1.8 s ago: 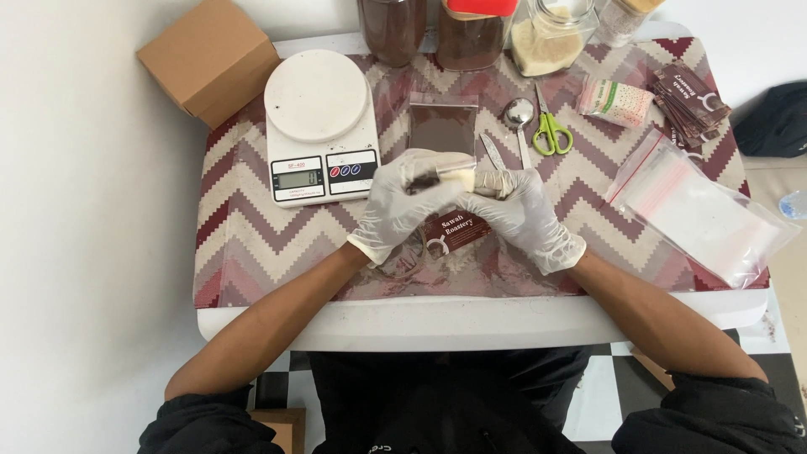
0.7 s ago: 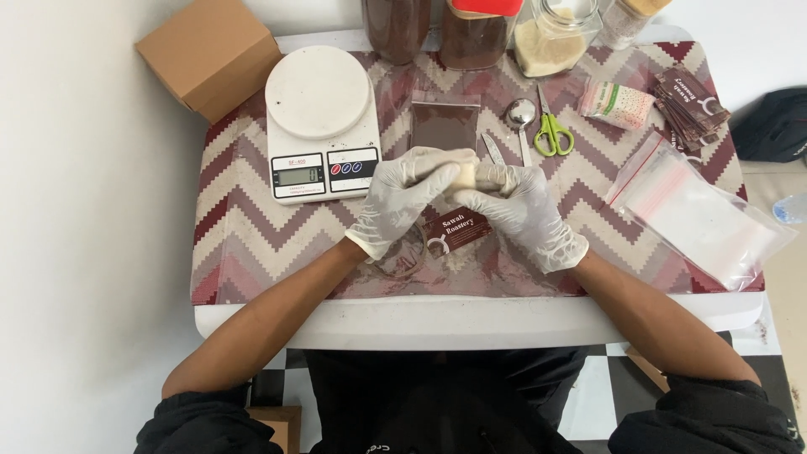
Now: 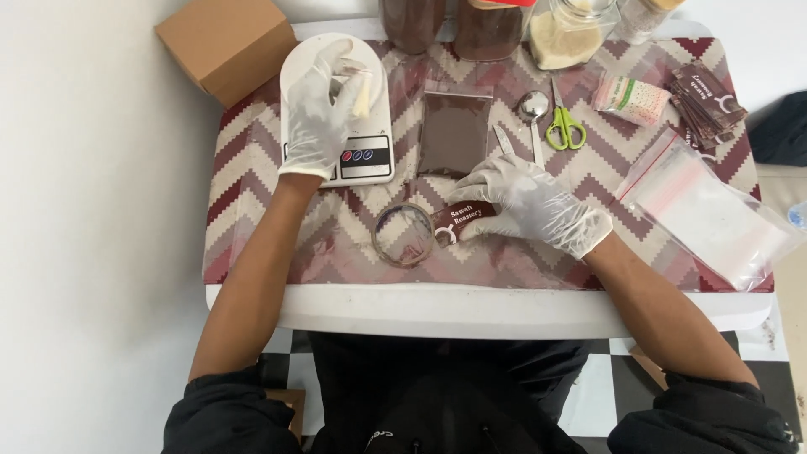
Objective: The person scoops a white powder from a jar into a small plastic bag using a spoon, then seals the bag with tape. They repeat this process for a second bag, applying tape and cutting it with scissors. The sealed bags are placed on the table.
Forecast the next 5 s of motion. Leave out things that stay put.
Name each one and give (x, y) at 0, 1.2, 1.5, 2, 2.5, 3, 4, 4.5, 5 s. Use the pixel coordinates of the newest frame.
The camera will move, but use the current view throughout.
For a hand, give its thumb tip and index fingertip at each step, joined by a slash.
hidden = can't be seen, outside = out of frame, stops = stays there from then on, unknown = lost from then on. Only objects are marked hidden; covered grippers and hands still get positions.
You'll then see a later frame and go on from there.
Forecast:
small packet of white powder: (361, 96) (395, 131) (404, 140) stops
roll of clear tape with blue core: (403, 235) (403, 235) (401, 233) (421, 202) (451, 180) (463, 140) (461, 141) (460, 150) (429, 154)
left hand: (353, 77)/(348, 43) (439, 157)/(455, 147) (419, 217)/(434, 203) (431, 179)/(437, 180) (454, 159)/(464, 155) (447, 136)/(447, 95) (461, 145)/(464, 131) (455, 141)/(462, 134) (427, 118)/(431, 107)
right hand: (463, 236)/(444, 200) (455, 218)/(444, 189) (457, 218)/(458, 200) (481, 167)/(480, 160) (474, 184)/(474, 165) (481, 178)/(487, 165) (472, 175)/(472, 179) (464, 176)/(465, 174) (549, 139)/(560, 122)

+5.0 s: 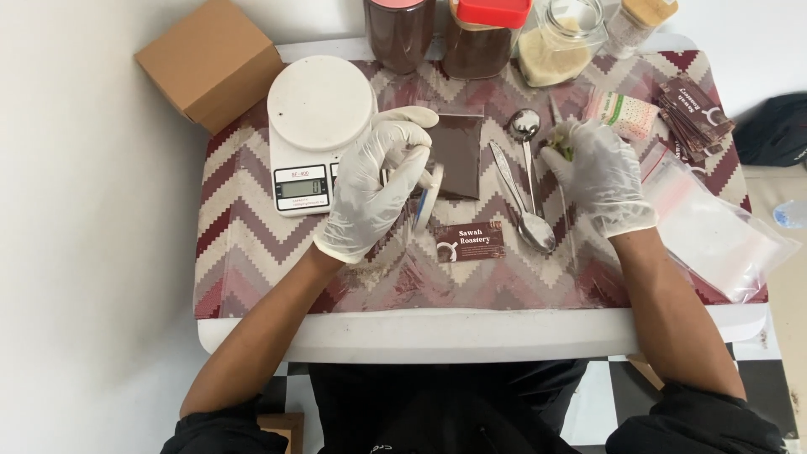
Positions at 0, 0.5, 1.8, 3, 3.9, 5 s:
roll of clear tape with blue core: (427, 198) (433, 216) (427, 221) (444, 200) (460, 208) (507, 179)
green-handled scissors: (560, 141) (569, 145) (487, 205) (543, 171) (554, 156) (554, 156)
left hand: (423, 152)/(426, 141) (423, 156)/(430, 156) (443, 174)/(447, 158) (432, 156)/(435, 150) (444, 179)/(451, 169) (405, 146)/(412, 140)
right hand: (544, 156)/(554, 138) (569, 150)/(577, 129) (496, 224)/(489, 199) (501, 170)/(493, 157) (466, 211)/(473, 240) (555, 176)/(514, 158)

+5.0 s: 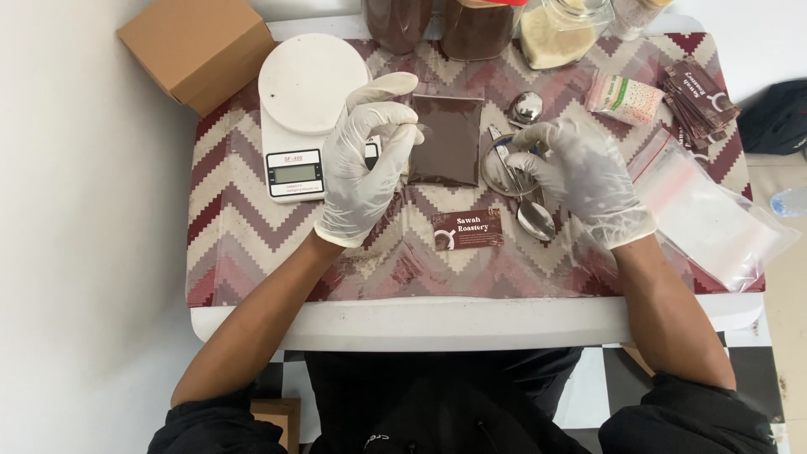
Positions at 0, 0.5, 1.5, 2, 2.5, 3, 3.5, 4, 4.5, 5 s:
brown Sawah Roastery label card: (468, 230) (463, 234) (472, 213) (468, 215) (469, 207) (463, 208) (414, 240) stops
roll of clear tape with blue core: (511, 165) (516, 164) (516, 164) (516, 164) (516, 164) (521, 165) (493, 158) (466, 173) (466, 170) (463, 179)
left hand: (406, 129)/(413, 122) (409, 133)/(417, 122) (467, 179)/(464, 162) (467, 174)/(466, 164) (417, 124)/(404, 106) (446, 181)/(443, 150) (439, 188)/(436, 138) (474, 198)/(474, 138) (463, 185)/(460, 141) (456, 175)/(458, 151)
right hand: (559, 163)/(518, 143) (463, 250)/(446, 203) (460, 203)/(459, 168) (459, 199)/(457, 172) (459, 191)/(441, 194) (520, 150)/(516, 126) (513, 179)/(513, 166) (494, 192)/(490, 181) (465, 204)/(465, 184) (462, 199)/(466, 185)

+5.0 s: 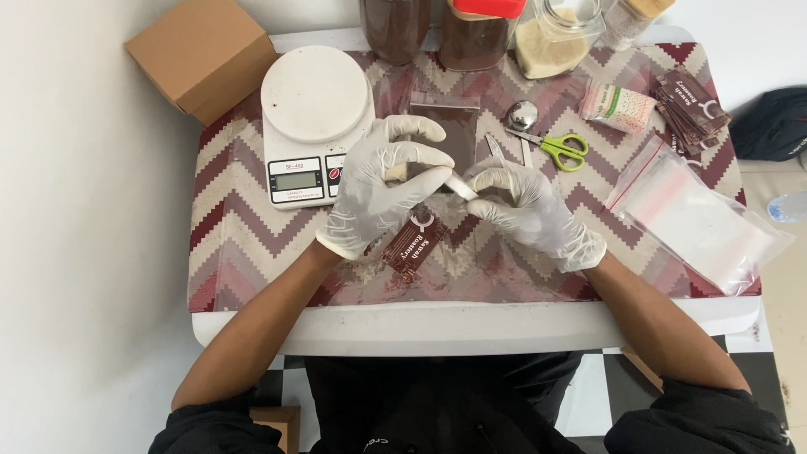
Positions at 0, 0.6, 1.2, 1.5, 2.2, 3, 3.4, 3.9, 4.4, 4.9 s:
roll of clear tape with blue core: (456, 184) (465, 172) (447, 214) (449, 200) (431, 204) (425, 207) (427, 214) (426, 214) (429, 205) (440, 194)
green-handled scissors: (555, 148) (555, 148) (554, 148) (552, 145) (524, 167) (477, 201) (476, 199) (482, 197) (519, 183) (548, 147)
left hand: (449, 179)/(451, 157) (460, 178)/(466, 171) (444, 163)/(448, 153) (438, 167)/(445, 171) (433, 158)/(437, 147) (435, 162)/(438, 153) (445, 165)/(449, 160) (446, 165)/(450, 159) (432, 153)/(437, 156) (426, 146)/(428, 149)
right hand: (457, 204)/(460, 190) (454, 192)/(467, 192) (525, 147)/(519, 144) (567, 153)/(570, 133) (518, 198)/(512, 182) (484, 231)/(469, 174) (483, 226)/(471, 184) (497, 212)/(479, 182) (508, 198)/(495, 180) (559, 167)/(563, 148)

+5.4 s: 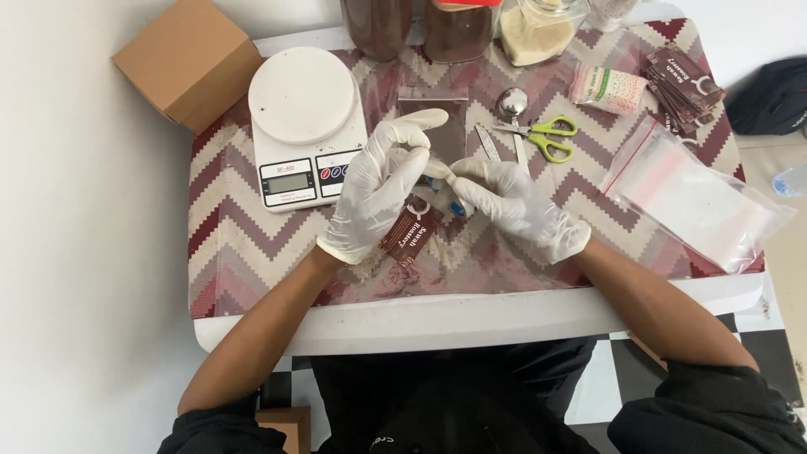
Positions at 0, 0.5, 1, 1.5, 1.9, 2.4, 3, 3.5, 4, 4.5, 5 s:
brown Sawah Roastery label card: (410, 228) (410, 228) (410, 228) (410, 228) (428, 218) (448, 206) (446, 210) (444, 218) (449, 227) (460, 225) (437, 234)
roll of clear tape with blue core: (444, 189) (457, 185) (490, 143) (522, 151) stops
left hand: (429, 156)/(435, 144) (446, 176)/(457, 167) (376, 134)/(388, 126) (390, 137)/(396, 129) (394, 138)/(400, 136) (435, 163)/(434, 153) (448, 182)/(444, 172) (450, 179)/(447, 171) (450, 174)/(449, 168) (415, 150)/(403, 130) (430, 216)/(421, 190)
right hand: (451, 182)/(436, 177) (450, 177)/(447, 199) (468, 154)/(477, 164) (434, 247)/(384, 219) (421, 257)/(394, 214) (446, 196)/(445, 174) (448, 208)/(442, 189) (441, 220)/(433, 196) (449, 204)/(442, 193) (430, 190)/(425, 183) (503, 141)/(500, 137)

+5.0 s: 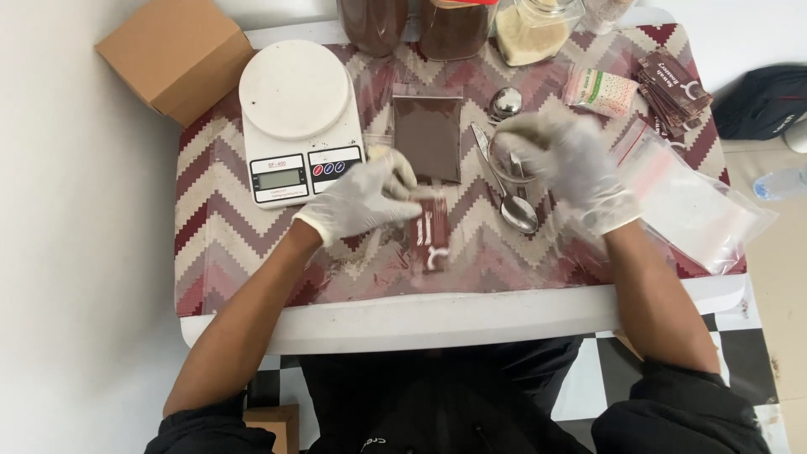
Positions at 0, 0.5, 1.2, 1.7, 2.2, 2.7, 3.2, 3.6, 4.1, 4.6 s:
roll of clear tape with blue core: (518, 154) (482, 151) (437, 182) (428, 188) (442, 179) (417, 209) (408, 203) (407, 183) (417, 192) (420, 202)
green-handled scissors: (535, 138) (535, 138) (535, 138) (535, 138) (535, 138) (533, 138) (528, 139) (534, 144) (479, 184) (477, 184)
left hand: (423, 216)/(414, 189) (431, 176)/(420, 127) (456, 192)/(455, 156) (430, 165)/(433, 154) (428, 172)/(436, 165) (420, 158)/(427, 146) (412, 155)/(419, 163) (408, 154)/(415, 159) (425, 159)/(429, 150) (429, 164)/(432, 158)
right hand: (496, 142)/(493, 137) (509, 163)/(503, 157) (441, 196)/(446, 181) (444, 214)/(447, 203) (441, 190)/(450, 188) (522, 143)/(514, 127) (541, 147)/(542, 124) (542, 155)/(539, 131) (494, 211)/(483, 161) (492, 194)/(488, 171)

